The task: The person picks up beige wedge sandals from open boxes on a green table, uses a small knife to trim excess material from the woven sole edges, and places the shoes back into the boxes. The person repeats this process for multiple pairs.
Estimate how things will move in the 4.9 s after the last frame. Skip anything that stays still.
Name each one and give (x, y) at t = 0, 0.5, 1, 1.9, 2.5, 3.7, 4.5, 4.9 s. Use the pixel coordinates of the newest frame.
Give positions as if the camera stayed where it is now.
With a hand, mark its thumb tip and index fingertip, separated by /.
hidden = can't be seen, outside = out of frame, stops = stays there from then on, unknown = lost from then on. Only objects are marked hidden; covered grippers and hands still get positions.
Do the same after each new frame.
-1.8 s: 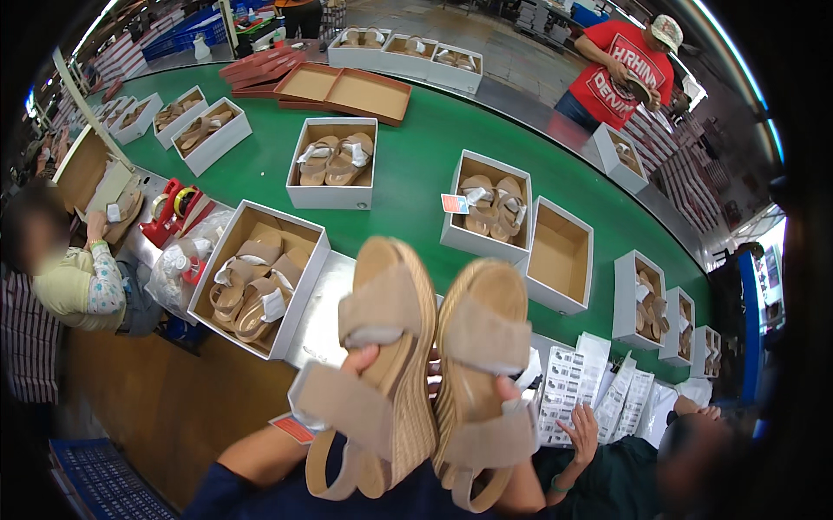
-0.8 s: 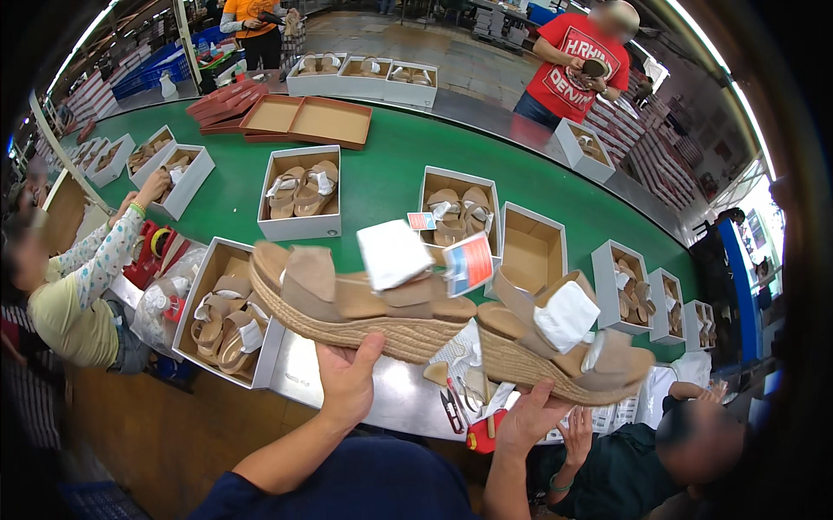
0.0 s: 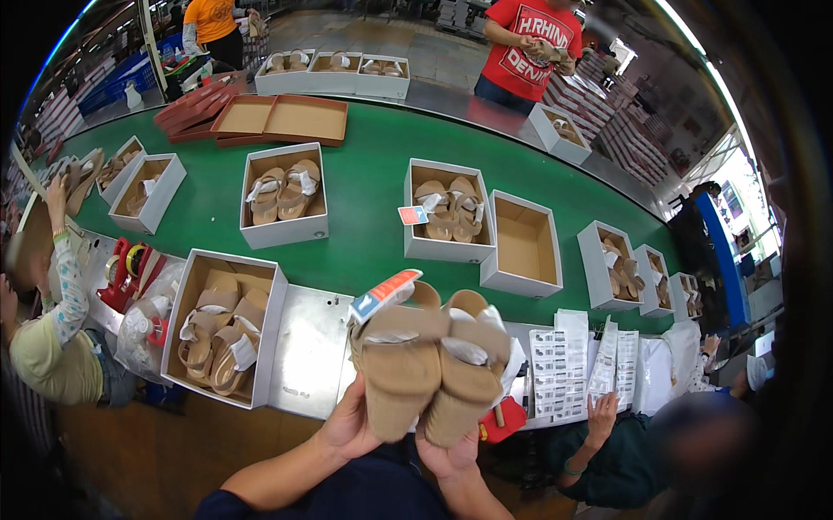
beige wedge sandal with hang tag: (397, 357) (345, 385) (341, 397) (368, 393) (371, 388) (332, 362) (399, 340) (414, 366)
beige wedge sandal: (466, 367) (455, 410) (443, 423) (442, 410) (445, 408) (441, 391) (487, 354) (481, 387)
left hand: (356, 375)/(397, 358) (335, 385)/(381, 404) (318, 413)/(333, 353) (337, 358)/(380, 370) (330, 352)/(381, 363) (313, 359)/(315, 325) (364, 344)/(386, 337) (379, 362)/(420, 360)
right hand: (471, 400)/(445, 376) (479, 414)/(414, 416) (456, 449)/(441, 394) (457, 414)/(414, 404) (462, 415)/(426, 400) (471, 389)/(466, 363) (502, 392)/(494, 372) (490, 419)/(470, 384)

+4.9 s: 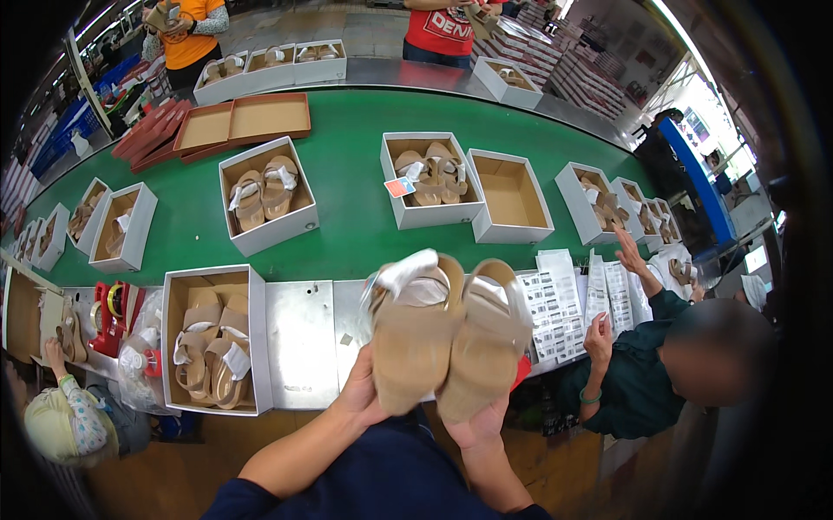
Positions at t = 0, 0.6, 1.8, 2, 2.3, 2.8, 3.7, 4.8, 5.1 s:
beige wedge sandal with hang tag: (411, 331) (422, 310) (490, 345) (489, 324) (505, 282) (499, 191) (507, 201) stops
beige wedge sandal: (484, 338) (481, 349) (545, 298) (541, 284) (538, 246) (527, 183) (529, 200) stops
beige wedge sandal with hang tag: (415, 177) (415, 177) (415, 177) (415, 177) (415, 177) (415, 177) (418, 170) (323, 333) (336, 350)
beige wedge sandal: (446, 172) (446, 172) (446, 172) (446, 172) (446, 172) (446, 172) (454, 174) (371, 322) (371, 326)
left hand: (374, 335)/(415, 324) (410, 379)/(388, 288) (401, 412)/(408, 397) (439, 431)/(452, 416) (445, 399)/(492, 430) (482, 152)/(528, 239) (448, 189)/(436, 184) (367, 365)/(353, 348) (356, 350)/(330, 305)
right hand: (502, 370)/(472, 337) (448, 364)/(453, 344) (529, 354)/(545, 341) (530, 339)/(546, 323) (535, 298)/(544, 283) (516, 203)/(520, 202) (446, 244)/(444, 241) (392, 351)/(399, 332) (401, 346)/(398, 331)

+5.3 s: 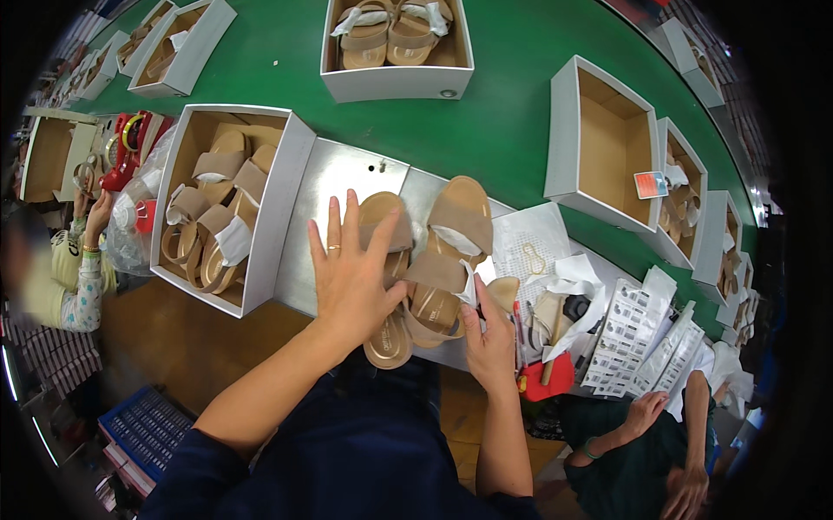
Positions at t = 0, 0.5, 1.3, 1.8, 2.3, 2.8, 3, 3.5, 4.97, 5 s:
beige wedge sandal with hang tag: (387, 277) (381, 276) (396, 253) (389, 279) (404, 307) (429, 282) (401, 316) (275, 125) (284, 407) (288, 401)
beige wedge sandal: (449, 260) (446, 250) (460, 255) (513, 307) (550, 338) (587, 376) (606, 401) (716, 362) (478, 473) (477, 468)
left hand: (401, 284)/(393, 211) (359, 311)/(342, 242) (387, 281)/(378, 258) (343, 300)/(400, 286) (362, 349)/(421, 289) (282, 338)/(342, 191) (270, 359)/(330, 198) (281, 325)/(195, 135) (248, 398)/(318, 368) (247, 394)/(304, 337)
right hand: (467, 307)/(479, 279) (417, 311)/(440, 253) (457, 286)/(462, 272) (539, 348)/(488, 309) (592, 355)/(539, 303) (656, 394)/(640, 302) (637, 420)/(663, 327) (676, 419)/(711, 393) (509, 489)/(492, 394) (500, 495)/(517, 381)

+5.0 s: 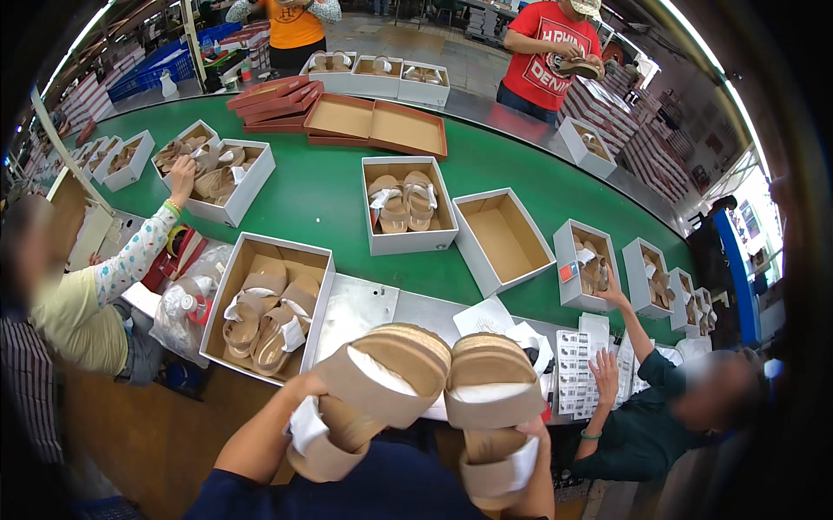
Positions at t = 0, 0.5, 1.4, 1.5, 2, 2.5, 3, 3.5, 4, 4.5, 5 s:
beige wedge sandal with hang tag: (371, 394) (373, 368) (390, 360) (385, 360) (376, 364) (375, 390) (436, 326) (487, 317) (453, 322) (533, 326) hidden
beige wedge sandal: (495, 413) (466, 382) (481, 393) (484, 387) (490, 392) (505, 420) (517, 355) (556, 342) (511, 362) hidden hidden
left hand: (355, 378)/(375, 358) (354, 383)/(354, 336) (387, 348)/(422, 374) (389, 346)/(427, 378) (379, 351)/(416, 380) (371, 374)/(386, 396) (425, 348)/(418, 283) (456, 308)/(477, 305) (462, 332)/(491, 330) (493, 396)/(491, 310) (411, 402)/(411, 379)
right hand: (517, 420)/(496, 366) (469, 420)/(499, 369) (503, 394)/(454, 388) (507, 387)/(448, 384) (499, 385)/(449, 390) (522, 412)/(463, 400) (533, 381)/(555, 341) (576, 377)/(562, 349) (512, 386)/(528, 359) unknown

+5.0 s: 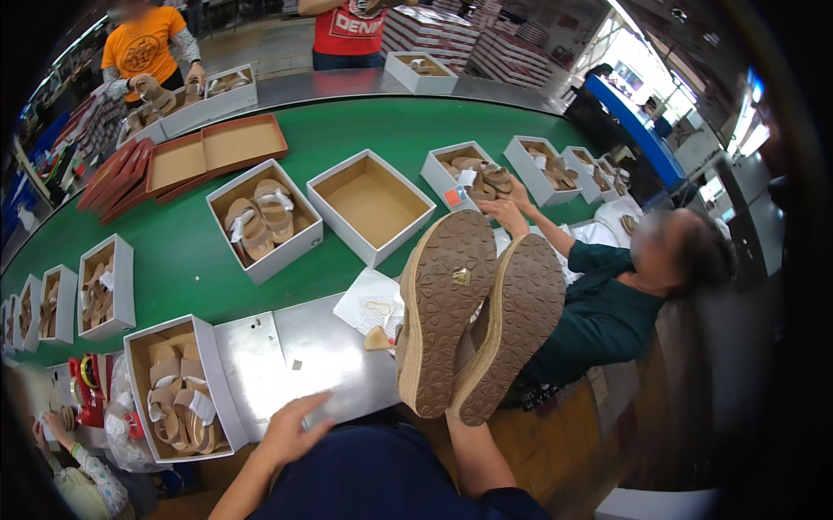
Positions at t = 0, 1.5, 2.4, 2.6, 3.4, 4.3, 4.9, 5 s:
beige wedge sandal with hang tag: hidden (365, 182) (370, 203) stops
beige wedge sandal: hidden (396, 162) (403, 209) stops
beige wedge sandal with hang tag: (249, 227) (249, 227) (253, 233) (252, 226) (281, 364) (269, 366) (279, 361) (283, 359)
beige wedge sandal: (276, 209) (276, 209) (282, 213) (279, 207) (318, 345) (302, 350) (322, 342) (324, 342)
left hand: (335, 423)/(327, 397) (328, 436)/(283, 402) (255, 237)/(244, 232) (236, 226)/(233, 222) (292, 386)/(272, 375) (318, 410)/(299, 386) (316, 376)/(262, 350) (321, 369)/(266, 339)

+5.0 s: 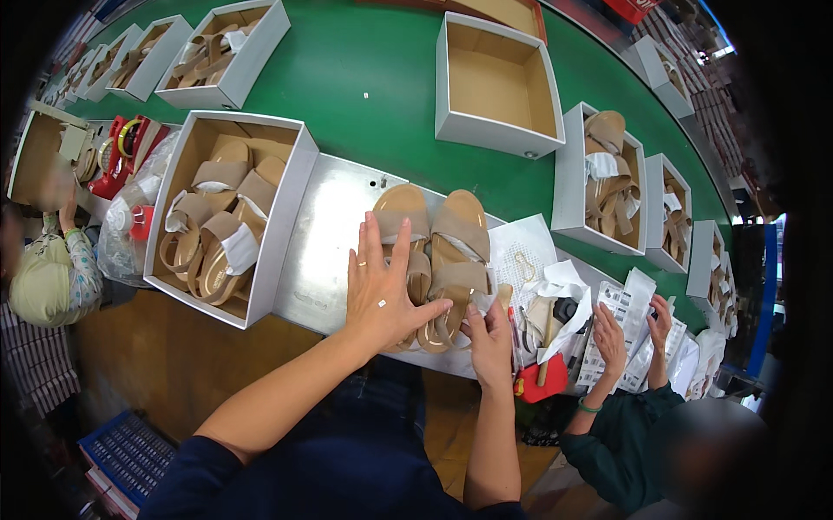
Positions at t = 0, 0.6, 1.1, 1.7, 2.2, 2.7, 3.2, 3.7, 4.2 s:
beige wedge sandal with hang tag: (402, 257) (397, 266) (398, 266) (388, 258) (426, 306) (471, 266) (410, 199) (450, 300) (407, 336)
beige wedge sandal: (457, 266) (455, 262) (455, 265) (487, 274) (536, 344) (576, 362) (626, 363) (548, 334) (522, 420)
left hand: (436, 301)/(400, 219) (404, 300)/(359, 227) (362, 319)/(336, 258) (362, 279)/(383, 274) (394, 322)/(440, 289) (362, 273)/(394, 197) (368, 330)/(289, 179) (385, 320)/(444, 300) (369, 322)/(421, 320)
right hand: (470, 306)/(471, 288) (439, 306)/(492, 267) (459, 313)/(507, 276) (502, 309)/(484, 287) (558, 345)/(531, 303) (611, 381)/(588, 322) (606, 394)/(653, 363) (541, 374)/(526, 331) (546, 423)/(495, 376)

